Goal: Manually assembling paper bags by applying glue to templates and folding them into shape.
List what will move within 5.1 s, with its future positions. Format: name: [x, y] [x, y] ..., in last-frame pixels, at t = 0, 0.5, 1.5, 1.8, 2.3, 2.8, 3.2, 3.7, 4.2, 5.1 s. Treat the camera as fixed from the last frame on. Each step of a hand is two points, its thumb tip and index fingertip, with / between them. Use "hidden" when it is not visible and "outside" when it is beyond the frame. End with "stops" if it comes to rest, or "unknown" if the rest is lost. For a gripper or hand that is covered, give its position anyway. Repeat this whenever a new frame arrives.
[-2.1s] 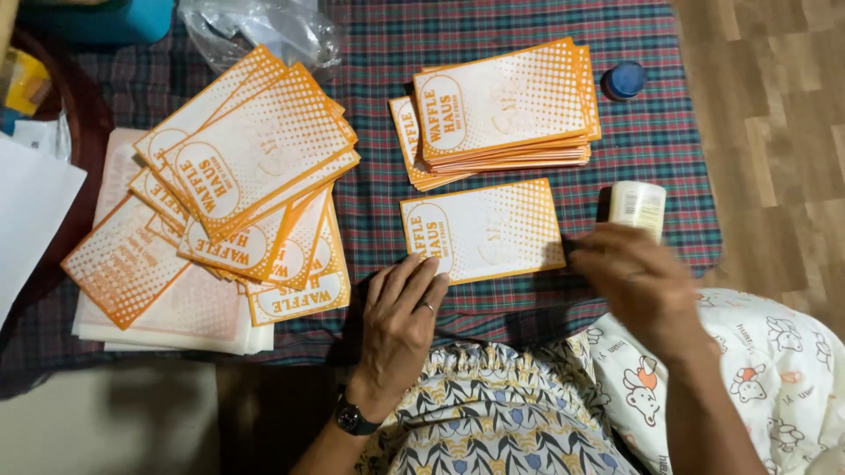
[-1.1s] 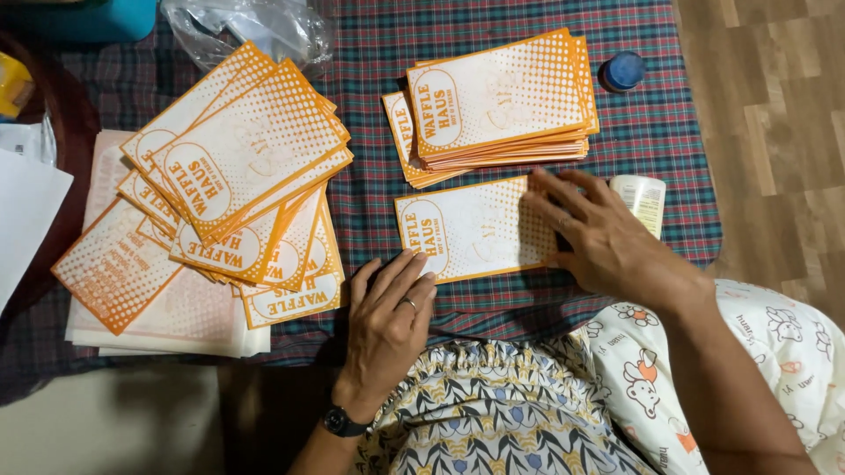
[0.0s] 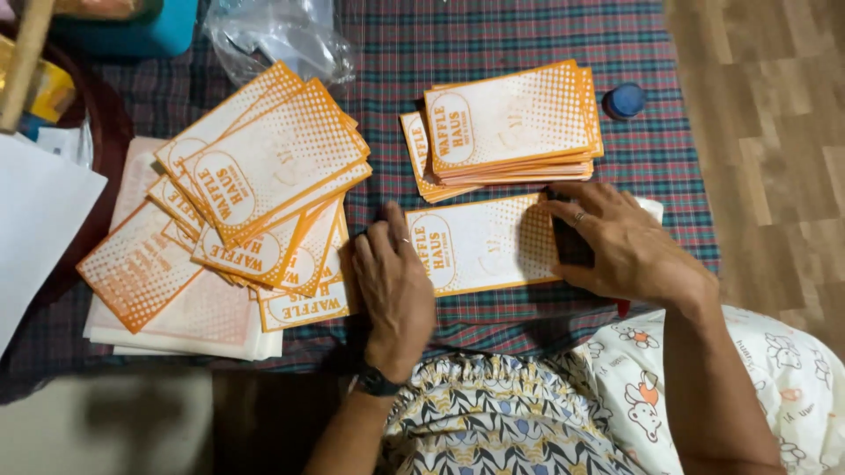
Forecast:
white glue bottle with red nozzle: [650, 214] [650, 214] [650, 214] [650, 214] [630, 238] [636, 222] [627, 235] [627, 247] [666, 282] [490, 310]
orange and white Waffle Haus paper bag: [481, 245] [480, 318] [273, 152] stops
orange and white Waffle Haus paper bag: [506, 117] [518, 166] [483, 256] [483, 255] [482, 245] [475, 230] stops
left hand: [400, 251]/[389, 203] [443, 322]/[467, 300] [496, 318]/[483, 250] [563, 353]/[539, 343] [520, 252]/[491, 286] [535, 281]/[510, 207] [537, 301]/[514, 209] [537, 307]/[512, 209] [532, 291]/[512, 209] [506, 232]/[510, 217]
right hand: [553, 270]/[543, 201] [561, 203]/[536, 187] [579, 274]/[565, 247] [560, 274]/[557, 289] [626, 239]/[669, 198] [631, 239]/[678, 234] [610, 251]/[648, 224] [610, 269]/[645, 239] [661, 309]/[686, 290] [497, 322]/[514, 291]

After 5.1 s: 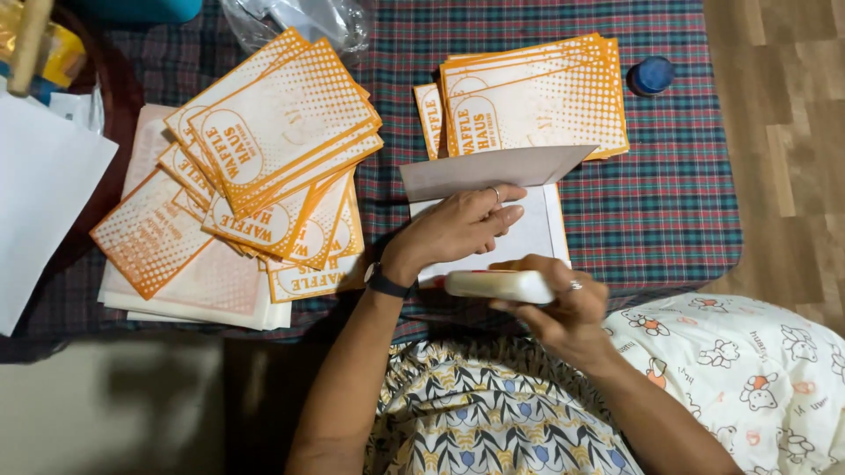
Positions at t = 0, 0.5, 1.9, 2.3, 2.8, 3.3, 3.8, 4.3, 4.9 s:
white glue bottle with red nozzle: [498, 285] [679, 226] [678, 218] stops
orange and white Waffle Haus paper bag: [488, 205] [492, 233] [488, 237] [489, 238] [487, 241] [491, 238] [482, 281] [273, 119] [272, 125]
orange and white Waffle Haus paper bag: [537, 115] [537, 115] [537, 115] [537, 115] [537, 115] [537, 115] [535, 127] [507, 228] [497, 230]
left hand: [517, 208]/[521, 194] [523, 283]/[521, 270] [456, 289]/[459, 277] [459, 288]/[458, 278] [532, 245]/[524, 197] [421, 244]/[410, 202] [495, 293]/[508, 277] [335, 172]/[300, 127] [498, 286]/[484, 246]
right hand: [504, 300]/[522, 270] [681, 235]/[707, 215] [555, 290]/[547, 274] [561, 271]/[546, 195] [560, 279]/[541, 196] [557, 279]/[545, 202] [570, 164]/[562, 125] [540, 279]/[529, 244] [589, 244]/[561, 216]

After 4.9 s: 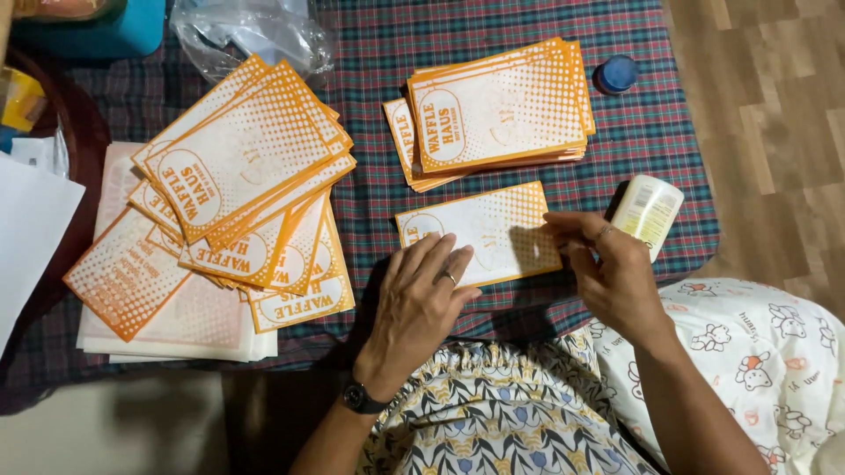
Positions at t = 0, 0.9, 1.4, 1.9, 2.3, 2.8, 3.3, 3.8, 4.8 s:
white glue bottle with red nozzle: [646, 218] [664, 214] [658, 199] [611, 185] [619, 215] [669, 244] [600, 259] [469, 276] [641, 210]
orange and white Waffle Haus paper bag: [478, 237] [479, 233] [477, 231] [465, 197] [465, 197] [469, 196] [470, 199] [469, 197] [472, 210]
left hand: [483, 293]/[466, 254] [506, 266]/[518, 260] [511, 250]/[490, 213] [525, 259]/[490, 184] [534, 277]/[491, 184] [528, 264]/[492, 185] [494, 255]/[507, 201] [473, 190]/[490, 217] [457, 321]/[451, 331]
right hand: [570, 244]/[539, 219] [679, 202]/[694, 204] [678, 209]/[714, 247] [612, 191]/[652, 175] [628, 224]/[651, 210] [694, 256]/[716, 254] [607, 273]/[636, 244] [478, 288]/[495, 255] [659, 179]/[673, 163]

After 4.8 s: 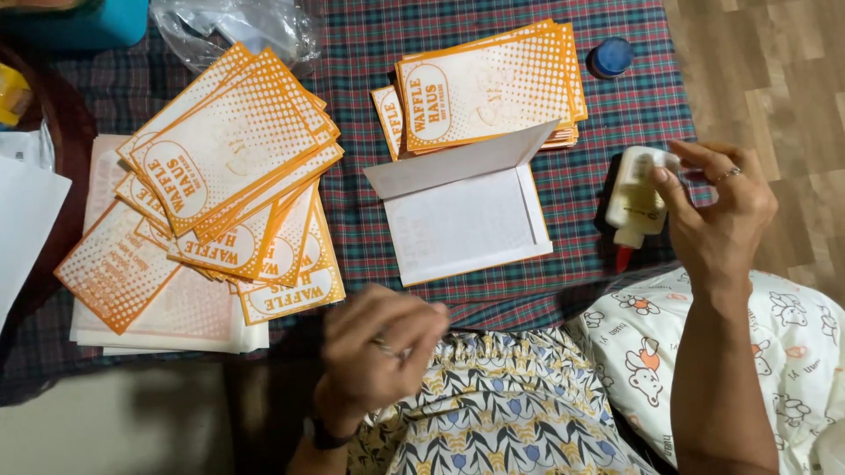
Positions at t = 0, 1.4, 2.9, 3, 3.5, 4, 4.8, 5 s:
orange and white Waffle Haus paper bag: [462, 198] [470, 222] stops
left hand: [447, 312]/[440, 322] [447, 283]/[445, 273] [433, 271]/[435, 262] [433, 271]/[435, 262] [437, 278]/[432, 266] [431, 269]/[423, 264] [403, 208]/[386, 183] [389, 213]/[371, 187]
right hand: [659, 164]/[673, 147] [536, 270]/[528, 253] [535, 253]/[524, 252] [535, 255]/[523, 254] [537, 247]/[527, 241] [546, 258]/[525, 184] [534, 257]/[520, 175] [540, 255]/[519, 186]

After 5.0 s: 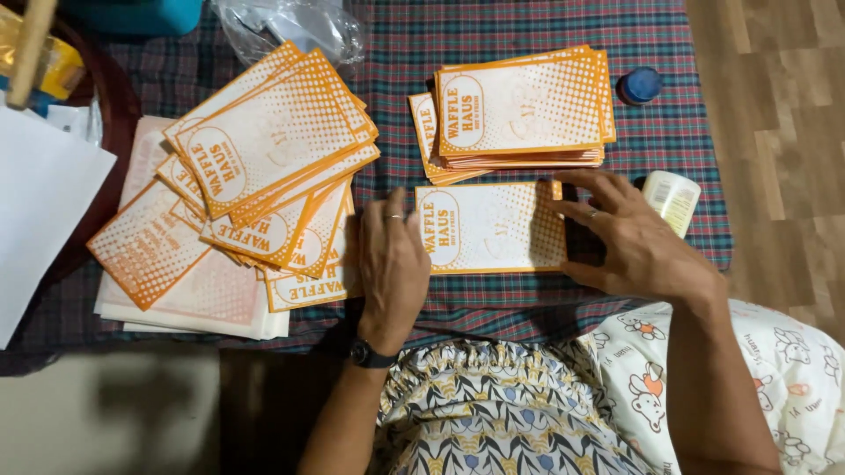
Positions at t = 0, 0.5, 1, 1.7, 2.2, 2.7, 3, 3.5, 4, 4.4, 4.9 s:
white glue bottle with red nozzle: [669, 205] [669, 205] [669, 205] [669, 205] [669, 205] [669, 205] [669, 205] [669, 205] [669, 221] [648, 203] [624, 177]
orange and white Waffle Haus paper bag: [491, 228] [493, 294] [261, 126] [264, 133] stops
orange and white Waffle Haus paper bag: [519, 104] [519, 115] [482, 238] [488, 232] stops
left hand: [417, 215]/[401, 189] [466, 314]/[508, 269] [337, 168]/[276, 122] [485, 275]/[477, 233] [563, 318]/[543, 312] [526, 224]/[533, 198] [545, 241]/[515, 232] [553, 274]/[508, 248] [548, 275]/[531, 181] [548, 275]/[526, 181] [543, 290]/[520, 186]
right hand: [558, 267]/[543, 199] [559, 159]/[549, 148] [557, 266]/[539, 239] [576, 255]/[554, 251] [567, 241]/[538, 211] [566, 259]/[550, 243] [561, 272]/[547, 268] [560, 274]/[562, 239] [647, 226]/[657, 201] [622, 224]/[656, 199] [598, 189]/[640, 170]

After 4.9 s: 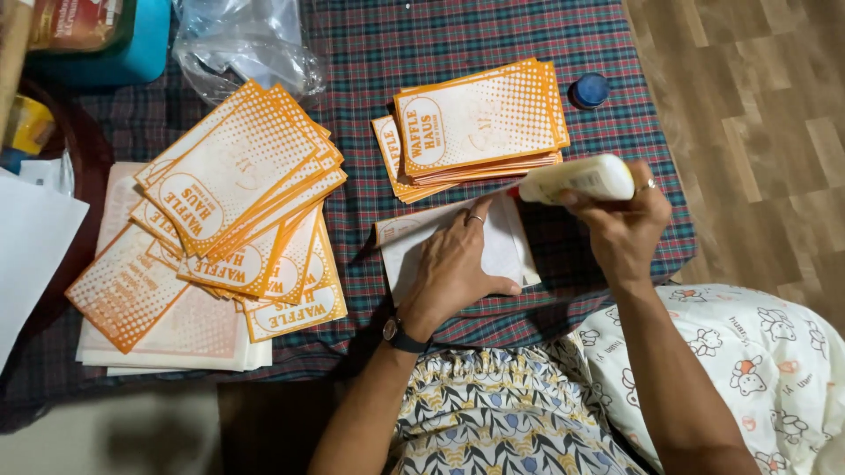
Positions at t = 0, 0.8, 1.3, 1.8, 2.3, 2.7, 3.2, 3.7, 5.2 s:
white glue bottle with red nozzle: [577, 181] [638, 245] [597, 253] [486, 282] [569, 231] [607, 220] stops
left hand: [517, 295]/[486, 196] [518, 279]/[482, 249] [500, 278]/[481, 249] [480, 211]/[478, 249] [497, 247]/[478, 255] [469, 314]/[468, 321] [426, 302]/[428, 288] [427, 303]/[425, 296] [456, 235]/[452, 205]
right hand: [560, 192]/[598, 171] [636, 266]/[659, 245] [588, 276]/[613, 256] [485, 301]/[499, 270] [568, 248]/[590, 219] [612, 214]/[637, 182] [527, 285]/[516, 267] [526, 283]/[515, 271] [533, 266]/[500, 200]

